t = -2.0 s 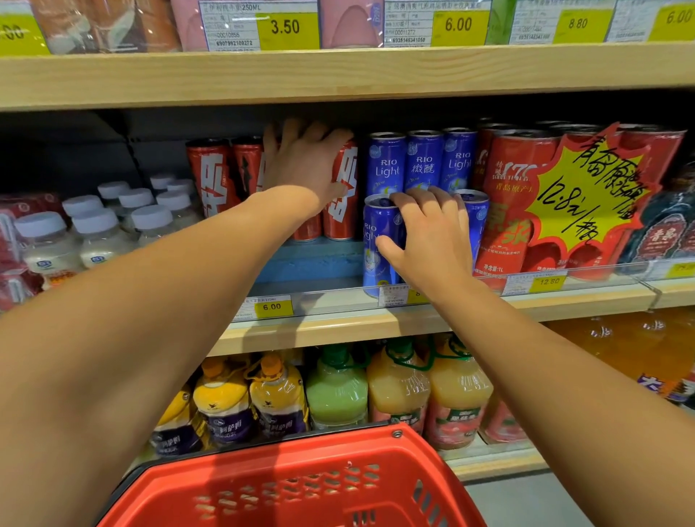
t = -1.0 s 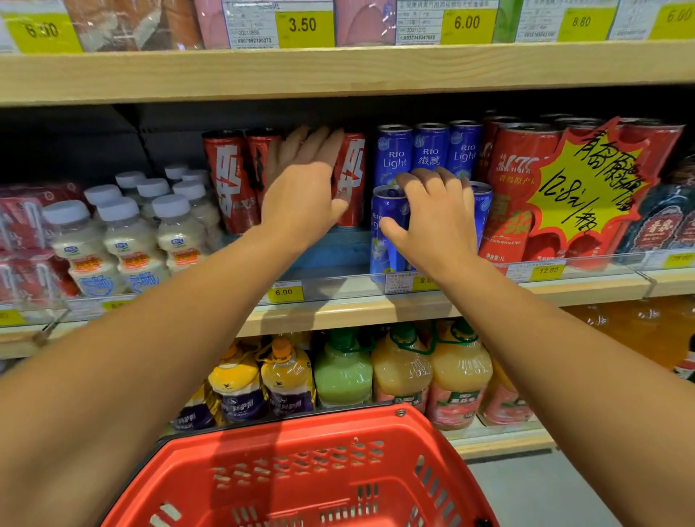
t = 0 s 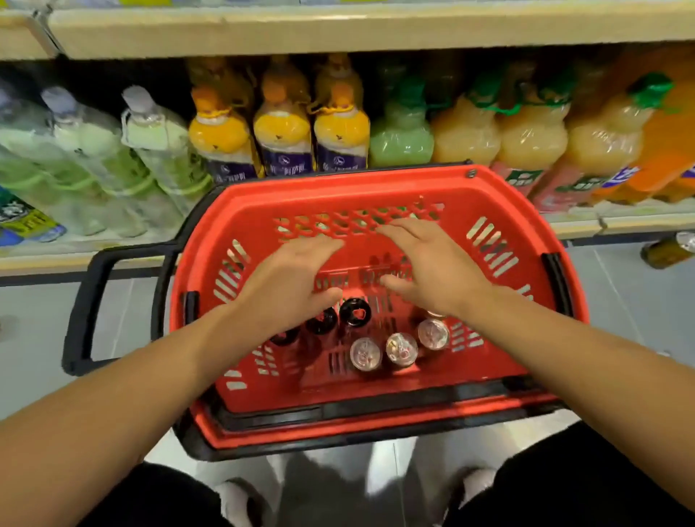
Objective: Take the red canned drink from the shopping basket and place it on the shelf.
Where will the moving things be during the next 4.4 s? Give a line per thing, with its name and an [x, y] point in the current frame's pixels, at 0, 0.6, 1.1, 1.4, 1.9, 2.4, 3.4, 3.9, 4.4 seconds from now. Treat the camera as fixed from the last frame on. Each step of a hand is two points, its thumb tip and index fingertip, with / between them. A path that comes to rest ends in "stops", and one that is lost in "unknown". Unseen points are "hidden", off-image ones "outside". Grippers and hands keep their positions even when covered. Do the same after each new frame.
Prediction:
red can with black lid: [323, 325] [323, 325] [330, 319] [311, 277] [298, 265] [293, 269] [284, 234] [226, 53] outside
red can with black lid: [355, 316] [355, 316] [355, 316] [355, 316] [355, 316] [355, 322] [374, 215] outside outside
left hand: [340, 291]/[337, 241] [317, 341]/[326, 299] [322, 333]/[331, 300] [313, 284]/[312, 239] [296, 256]/[295, 211] [300, 255]/[298, 212] [292, 208]/[281, 169] outside outside
right hand: [382, 281]/[380, 231] [353, 309]/[349, 262] [357, 305]/[355, 261] [359, 298]/[362, 261] [354, 311]/[353, 276] [361, 345]/[346, 306] [376, 195]/[381, 169] outside outside

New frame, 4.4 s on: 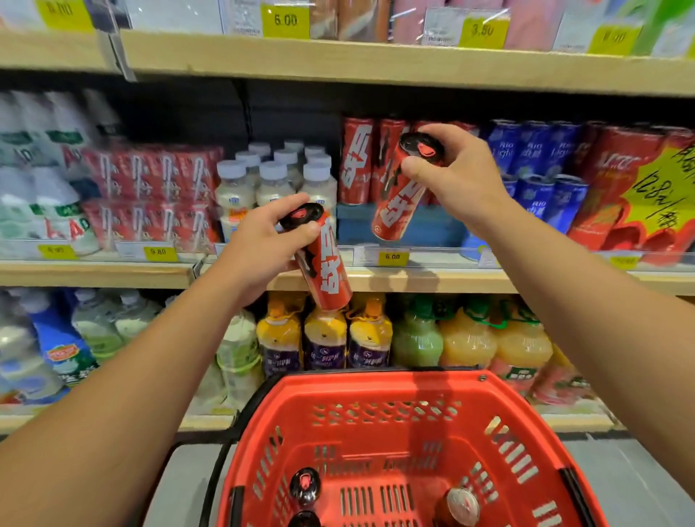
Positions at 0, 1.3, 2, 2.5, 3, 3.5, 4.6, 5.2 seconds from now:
red can with black lid: [320, 258] [312, 254] [406, 183] [412, 199] [399, 212] [395, 211] stops
red can with black lid: [404, 187] [350, 207] [372, 215] stops
left hand: [315, 220]/[310, 188] [303, 219]/[301, 197] [416, 160]/[406, 120] [432, 175]/[424, 139] [415, 186]/[408, 160] [402, 192]/[412, 164] [356, 341]/[352, 308] [281, 443]/[278, 402]
right hand: [402, 160]/[409, 138] [345, 196]/[360, 168] [451, 205]/[464, 166] [457, 224]/[482, 175] [456, 226]/[481, 174] [457, 223]/[481, 176] [382, 362]/[390, 309] [316, 503]/[310, 447]

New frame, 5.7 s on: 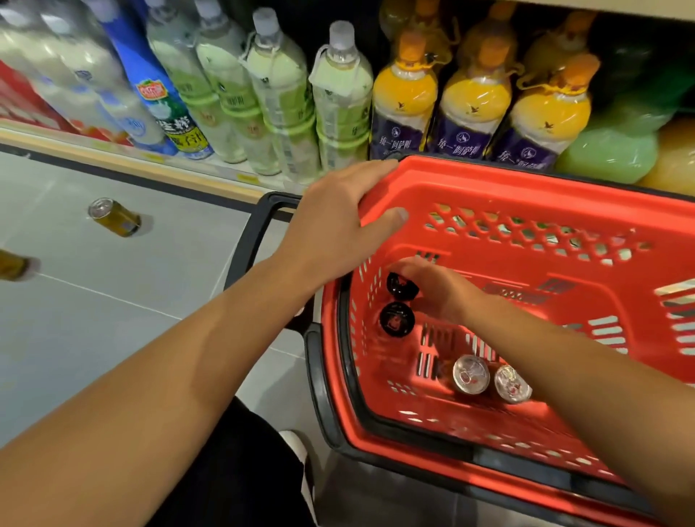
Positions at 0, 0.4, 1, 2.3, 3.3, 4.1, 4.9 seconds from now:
red can with black lid: [403, 288] [439, 288] [546, 305] [587, 256] hidden outside outside
red can with black lid: [397, 327] [397, 327] [397, 327] [478, 225] outside outside outside
left hand: [405, 211]/[393, 163] [431, 213]/[421, 172] [452, 314]/[426, 280] [510, 191]/[478, 152] outside outside outside
right hand: [407, 299]/[387, 267] [434, 300]/[439, 262] [555, 299]/[555, 265] [596, 234]/[611, 193] unknown

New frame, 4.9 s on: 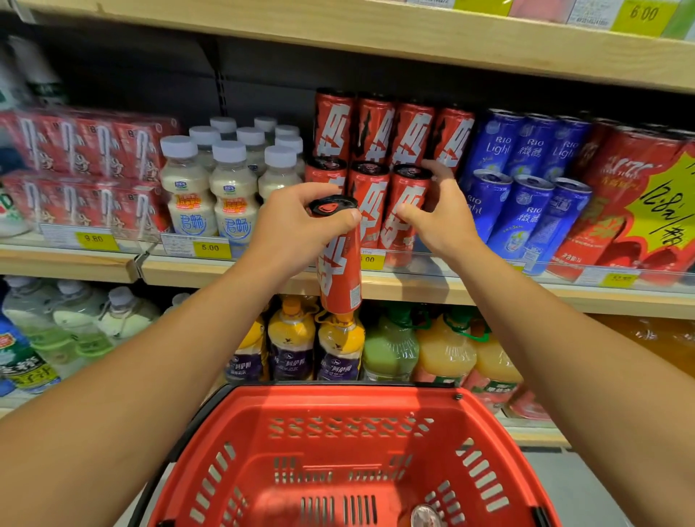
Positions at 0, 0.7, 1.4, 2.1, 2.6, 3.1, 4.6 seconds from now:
red can with black lid: [404, 212] [416, 218] [418, 216] [465, 236] stops
red can with black lid: [338, 255] [366, 249] [368, 238] [413, 221] [500, 188] [471, 205] [468, 226]
left hand: [356, 208]/[339, 179] [379, 196]/[357, 169] [380, 179]/[352, 156] [427, 154]/[394, 128] [525, 150]/[494, 102] [504, 158]/[461, 134] [477, 190]/[465, 145]
right hand: [399, 208]/[420, 164] [407, 203]/[437, 156] [402, 204]/[425, 173] [457, 207]/[479, 171] [474, 227]/[504, 172] stops

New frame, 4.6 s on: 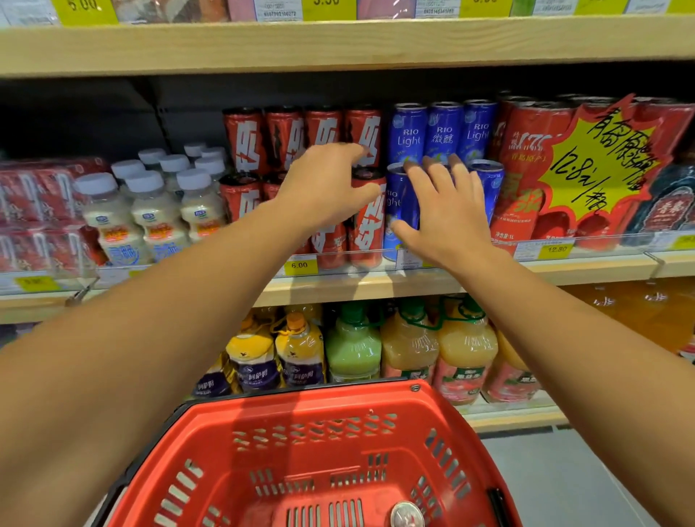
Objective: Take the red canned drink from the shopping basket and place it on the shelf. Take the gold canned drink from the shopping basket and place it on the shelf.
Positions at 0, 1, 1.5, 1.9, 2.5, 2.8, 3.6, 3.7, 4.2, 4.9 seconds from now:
gold can with silver lid: hidden outside outside outside outside [265, 505] [268, 492] [264, 492] [157, 429] hidden
gold can with silver lid: hidden outside outside outside outside outside outside outside [313, 463] hidden
left hand: [378, 184]/[366, 143] outside/[321, 478] outside outside outside/[301, 493] [268, 496]/[276, 457] [281, 476]/[276, 448] [277, 476]/[273, 448] [170, 422]/[173, 393] unknown
right hand: [395, 219]/[413, 164] outside/[375, 474] outside/[365, 479] outside/[363, 486] outside/[348, 522] outside outside outside [314, 469]/[325, 427] unknown

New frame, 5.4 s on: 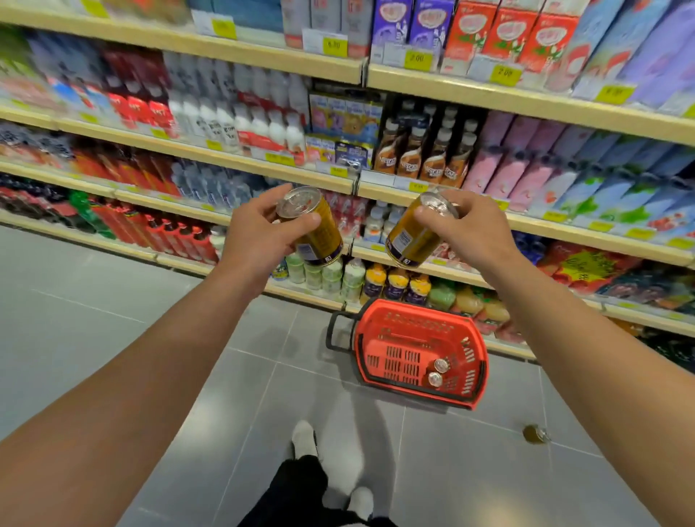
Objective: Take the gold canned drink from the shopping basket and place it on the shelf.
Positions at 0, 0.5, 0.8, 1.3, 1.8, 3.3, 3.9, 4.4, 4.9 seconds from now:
gold can with silver lid: [311, 226] [182, 141] [107, 87] [101, 15] outside outside stops
gold can with silver lid: [418, 230] [288, 143] [193, 90] [183, 10] outside outside stops
left hand: [318, 215]/[296, 186] [178, 127]/[158, 92] [101, 70]/[89, 36] [101, 2]/outside outside outside stops
right hand: [418, 208]/[425, 207] [271, 140]/[304, 94] [179, 91]/[200, 40] [169, 9]/outside outside outside outside outside outside

